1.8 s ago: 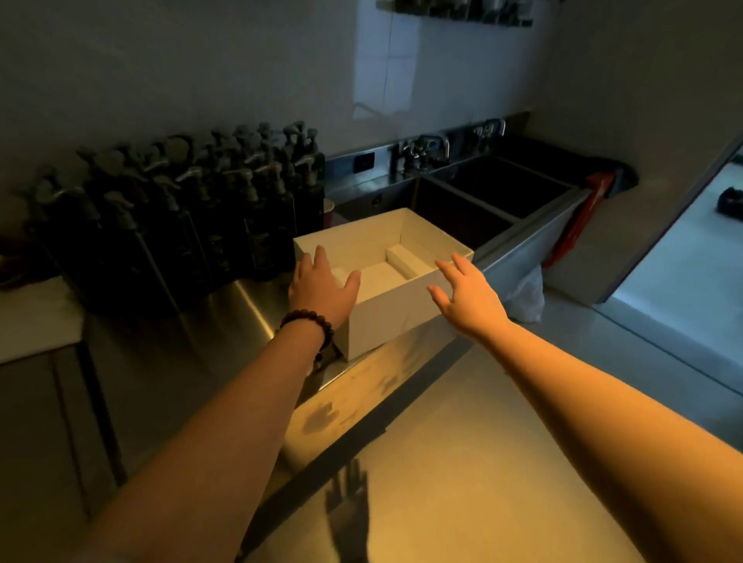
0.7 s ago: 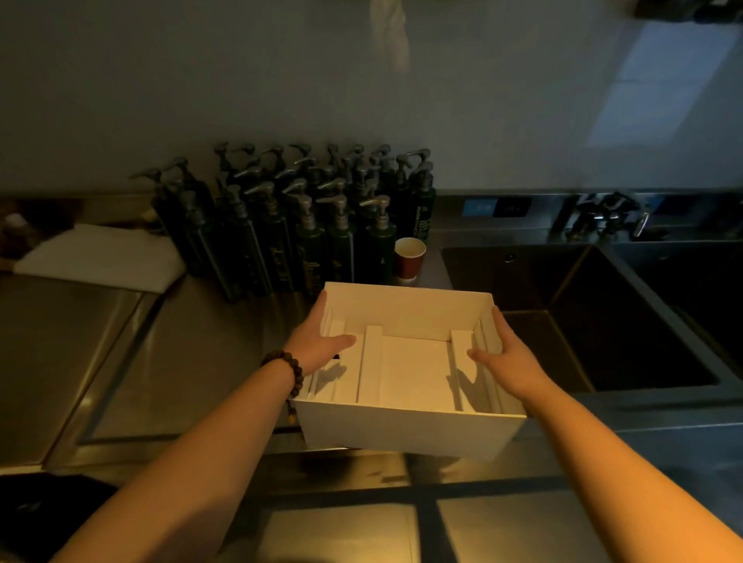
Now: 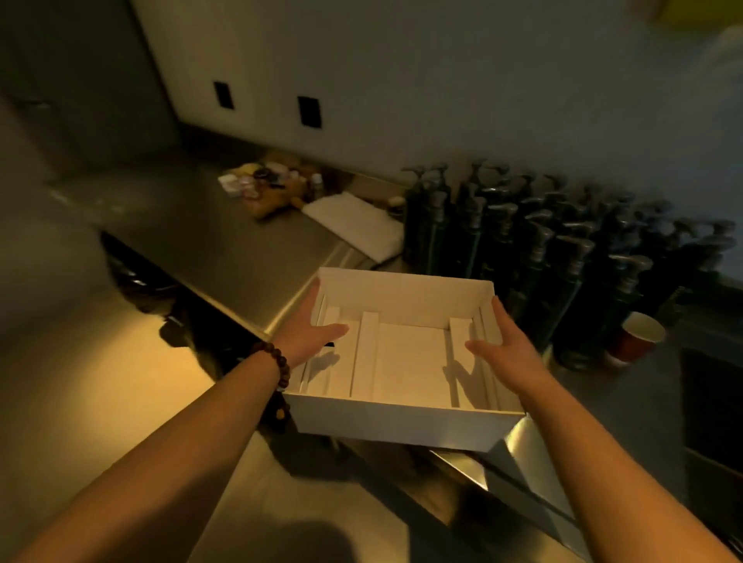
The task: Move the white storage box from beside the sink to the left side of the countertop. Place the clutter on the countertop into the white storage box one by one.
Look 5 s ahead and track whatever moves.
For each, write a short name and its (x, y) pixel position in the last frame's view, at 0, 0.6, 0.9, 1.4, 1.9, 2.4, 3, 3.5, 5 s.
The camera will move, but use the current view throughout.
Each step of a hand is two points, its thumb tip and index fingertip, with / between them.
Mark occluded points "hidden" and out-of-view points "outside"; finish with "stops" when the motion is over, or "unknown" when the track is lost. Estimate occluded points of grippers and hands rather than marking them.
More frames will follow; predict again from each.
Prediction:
white storage box: (404, 358) (163, 293) (125, 265) (139, 212) (153, 183) (161, 163) (170, 154) (162, 149) (158, 146)
purple printed tissue pack: hidden (218, 186) (218, 186) hidden hidden hidden hidden hidden (244, 204)
left hand: (347, 322)/(320, 275) (85, 277)/(57, 244) (49, 248)/(25, 218) (84, 192)/(60, 168) (114, 165)/(95, 148) (136, 147)/(128, 132) (149, 142)/(142, 124) (146, 136)/(139, 119) (222, 191)/(234, 177)
right hand: (465, 337)/(494, 288) (200, 259)/(221, 221) (161, 236)/(183, 201) (169, 191)/(187, 167) (178, 166)/(193, 149) (181, 151)/(196, 135) (186, 146)/(199, 129) (182, 147)/(198, 135) (225, 195)/(234, 180)

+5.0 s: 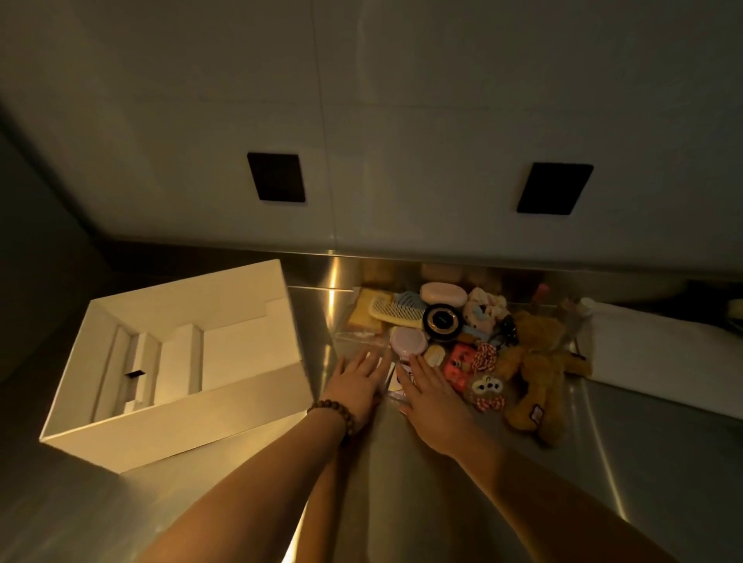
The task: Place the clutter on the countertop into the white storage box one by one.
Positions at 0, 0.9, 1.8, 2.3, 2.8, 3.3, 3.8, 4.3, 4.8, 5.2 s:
small white charger: hidden (236, 304) (230, 341) (226, 340) (224, 339) (220, 340) (216, 339) stops
purple printed tissue pack: (398, 381) (290, 276) (238, 322) (239, 328) (237, 337) (251, 322) stops
small red packet: (459, 366) (459, 366) (459, 366) (459, 366) (459, 366) (459, 366) (459, 366) (459, 366) (454, 370) (442, 395)
left hand: (379, 390)/(388, 348) (219, 325)/(227, 277) (215, 346)/(221, 333) (212, 339)/(214, 333) (210, 339)/(214, 329) (216, 369)/(217, 331) (265, 300)/(249, 271) (418, 347)/(406, 312) (420, 365)/(415, 322) (413, 377)/(410, 337)
right hand: (401, 398)/(399, 357) (278, 291)/(279, 247) (229, 333)/(226, 311) (230, 338)/(226, 315) (237, 348)/(225, 317) (247, 356)/(232, 325) (287, 299)/(276, 272) (476, 352)/(469, 331) (438, 389)/(450, 339) (429, 403)/(437, 358)

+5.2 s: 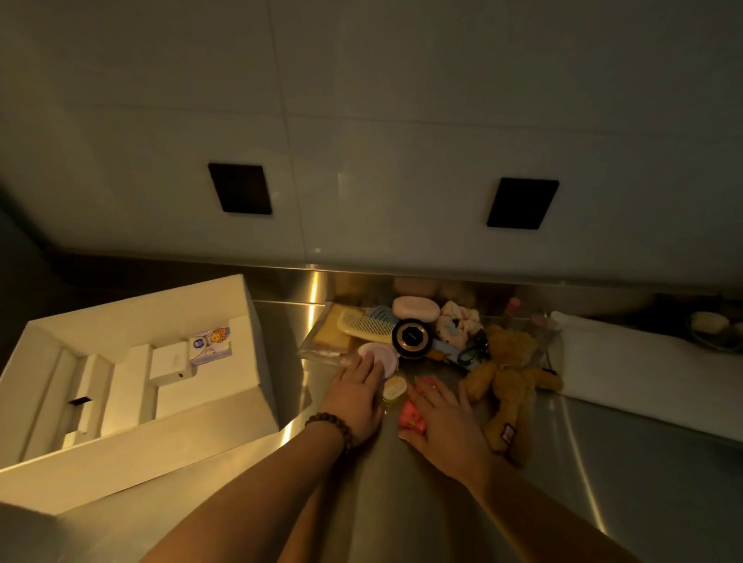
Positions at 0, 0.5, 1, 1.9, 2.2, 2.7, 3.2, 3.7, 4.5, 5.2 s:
round lilac case: (378, 359) (378, 359) (386, 358) (169, 375) (180, 390) (172, 405) (177, 401) (190, 400) (182, 397) (174, 395)
round black and gold compact: (412, 338) (410, 341) (411, 344) (199, 325) (197, 349) (202, 366) (195, 399) (207, 413) stops
left hand: (384, 396)/(380, 353) (399, 379)/(381, 336) (393, 367)/(381, 346) (166, 389)/(175, 354) (171, 400)/(196, 368) (169, 403)/(194, 379) (168, 398)/(185, 373) (172, 413)/(202, 371) (199, 336)/(193, 286) (361, 400)/(352, 344)
right hand: (399, 424)/(408, 376) (403, 356)/(417, 320) (397, 358)/(413, 316) (183, 353)/(191, 294) (188, 377)/(184, 325) (200, 392)/(192, 342) (197, 423)/(185, 386) (217, 404)/(208, 398) (294, 312)/(283, 286) (370, 398)/(359, 372)

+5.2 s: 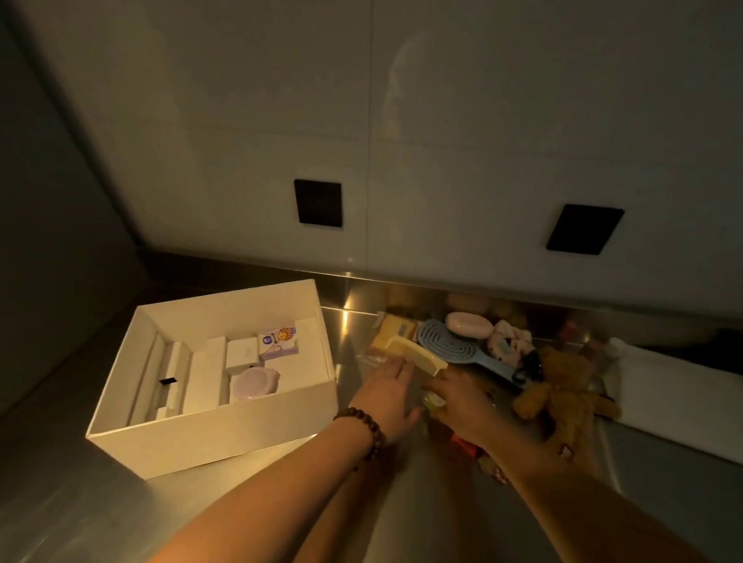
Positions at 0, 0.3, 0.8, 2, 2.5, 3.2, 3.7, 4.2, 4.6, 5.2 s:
small clear case with yellow contents: (435, 402) (410, 334) (362, 308) (290, 361) stops
pink oval case: (469, 325) (469, 325) (458, 322) (350, 287) (287, 294) (254, 324) (256, 324) (268, 338) stops
left hand: (422, 405)/(413, 351) (407, 352)/(403, 302) (372, 320)/(363, 288) (287, 355)/(294, 342) (278, 319)/(274, 270) (243, 339)/(257, 299) (247, 335)/(247, 320) (253, 345)/(249, 334) (260, 368)/(261, 331) (406, 331)/(405, 306)
right hand: (427, 405)/(416, 379) (394, 346)/(398, 308) (446, 338)/(453, 311) (350, 299)/(340, 271) (300, 308)/(280, 280) (257, 338)/(238, 307) (272, 337)/(256, 311) (283, 353)/(276, 315) (287, 367)/(277, 325) (434, 360)/(427, 339)

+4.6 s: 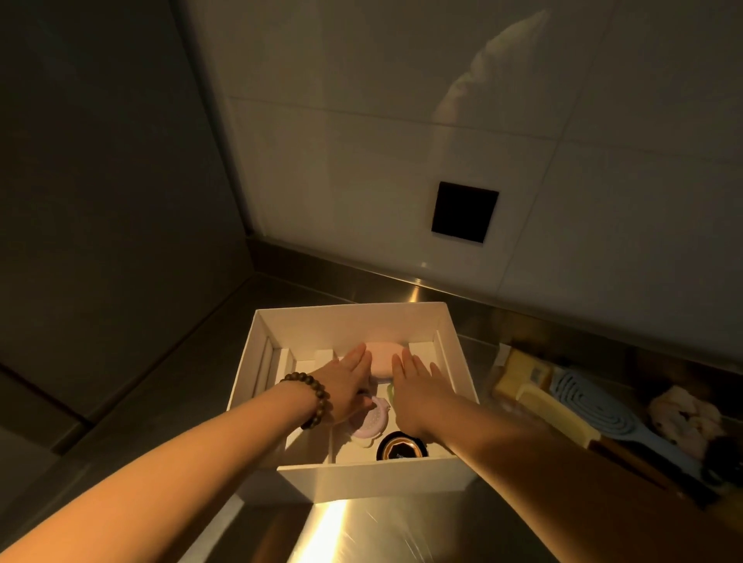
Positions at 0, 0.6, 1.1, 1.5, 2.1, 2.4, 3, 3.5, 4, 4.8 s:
brown teddy bear: hidden hidden outside outside (704, 423) (462, 337) (322, 361) (334, 369) stops
small plush doll with red checked bow: outside outside outside outside (591, 406) (346, 342) (242, 342) (307, 346) (319, 333) (292, 356)
small red packet: (639, 540) (639, 540) hidden hidden hidden hidden hidden hidden hidden (367, 440)
left hand: (371, 396)/(372, 350) (601, 409)/(592, 369) outside/(698, 512) outside/(687, 532) (609, 447)/(612, 387) (356, 381)/(358, 320) (251, 362)/(249, 317) (314, 371)/(321, 328) (339, 354)/(327, 296) (306, 372)/(301, 344)
right hand: (401, 401)/(392, 348) (624, 449)/(606, 412) outside outside (737, 435)/(740, 407) (485, 348)/(480, 330) (329, 374)/(319, 372) (310, 335)/(289, 303) (328, 335)/(323, 319) (364, 421)/(356, 416)

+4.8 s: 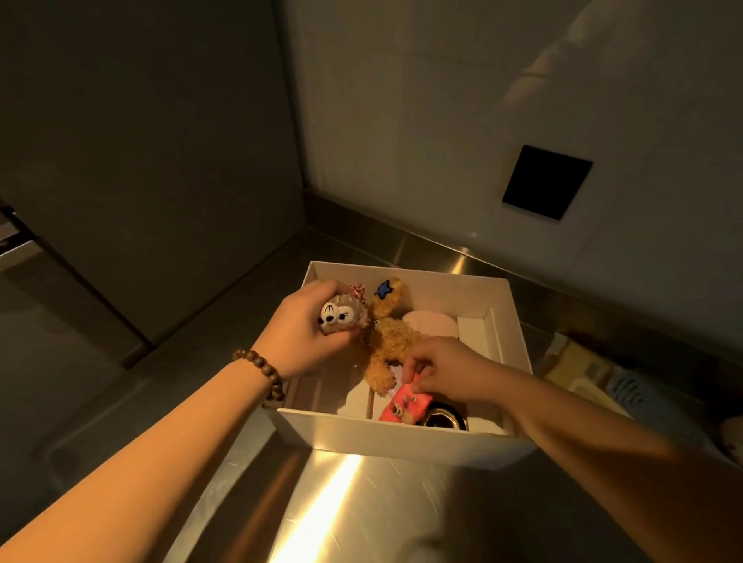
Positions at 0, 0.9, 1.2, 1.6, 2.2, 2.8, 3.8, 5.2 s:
small plush doll with red checked bow: (342, 312) (341, 324) (351, 380) (335, 376) (336, 370) (333, 365) stops
small red packet: (406, 405) (392, 396) stops
blue hairbrush: (650, 403) (650, 403) (650, 403) (650, 403) (650, 403) (650, 403) (663, 444) (557, 519)
yellow comb with brown handle: (613, 416) (613, 416) (613, 416) (613, 416) (613, 416) (613, 416) (672, 472) (620, 562)
left hand: (357, 329)/(355, 300) (347, 342)/(328, 275) (314, 354)/(301, 294) (299, 353)/(299, 295) (296, 347)/(298, 293) (587, 431)/(599, 368) (678, 492)/(699, 411) (576, 562)/(568, 522)
right hand: (406, 386)/(399, 380) (333, 316)/(349, 305) (348, 345)/(357, 350) (337, 393)/(317, 372) (374, 379)/(331, 359) (596, 481)/(596, 413) outside outside

